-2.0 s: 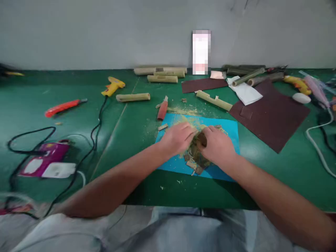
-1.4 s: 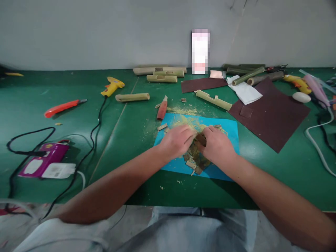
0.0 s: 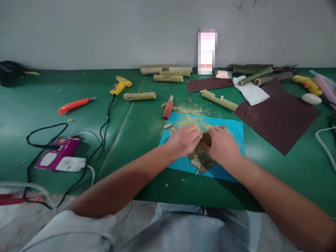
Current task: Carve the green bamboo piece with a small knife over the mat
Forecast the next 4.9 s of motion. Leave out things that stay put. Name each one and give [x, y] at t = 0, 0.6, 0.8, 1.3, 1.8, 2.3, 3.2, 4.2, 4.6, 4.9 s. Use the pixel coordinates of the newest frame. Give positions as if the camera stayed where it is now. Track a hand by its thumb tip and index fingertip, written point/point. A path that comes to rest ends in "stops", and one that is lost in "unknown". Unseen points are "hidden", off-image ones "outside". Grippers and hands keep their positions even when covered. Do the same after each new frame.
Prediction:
small knife blade: hidden [189, 131] [190, 133] [190, 133] [192, 134] [190, 133] [193, 138] [192, 136] [195, 140] [192, 135]

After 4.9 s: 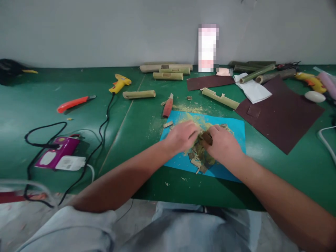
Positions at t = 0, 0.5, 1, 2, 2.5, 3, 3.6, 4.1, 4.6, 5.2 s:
small knife blade: [192, 134] [189, 129] [191, 132] [194, 139] [196, 141] [185, 129] [187, 131] [188, 134] [188, 133] [189, 135]
left hand: [200, 131]/[198, 135] [199, 130]/[197, 134] [199, 131]/[197, 135] [199, 131]/[198, 134] [202, 136]/[197, 141] [194, 126]/[194, 129] [195, 129]/[194, 133] stops

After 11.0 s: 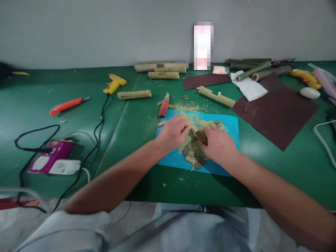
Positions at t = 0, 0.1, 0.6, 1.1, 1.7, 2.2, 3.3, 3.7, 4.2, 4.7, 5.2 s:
small knife blade: [184, 129] [187, 139] [182, 135] [181, 126] [181, 126] [181, 126] [184, 132] [183, 130] [181, 126] [183, 129] [185, 133]
left hand: [192, 129]/[191, 134] [193, 130]/[192, 134] [190, 129]/[191, 132] [188, 125]/[188, 126] [187, 123]/[186, 126] [187, 124]/[186, 127] [190, 127]/[189, 130] [190, 128]/[189, 131] [188, 125]/[187, 128] [188, 125]/[186, 129] [190, 128]/[189, 131]

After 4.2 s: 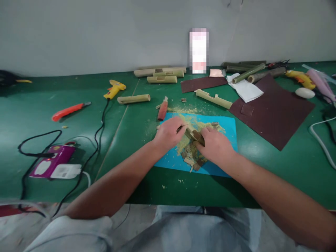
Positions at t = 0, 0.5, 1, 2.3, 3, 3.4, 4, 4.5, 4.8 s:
small knife blade: [180, 128] [181, 131] [184, 135] [182, 132] [184, 134] [179, 124] [183, 134] [182, 132] [180, 125]

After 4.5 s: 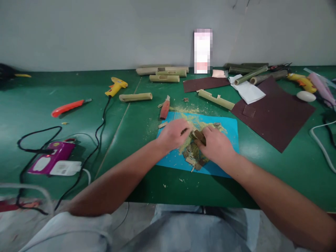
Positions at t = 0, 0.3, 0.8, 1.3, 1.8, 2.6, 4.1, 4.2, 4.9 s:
small knife blade: [184, 131] [182, 124] [183, 125] [182, 125] [184, 127] [182, 127] [186, 133] [182, 124] [183, 124]

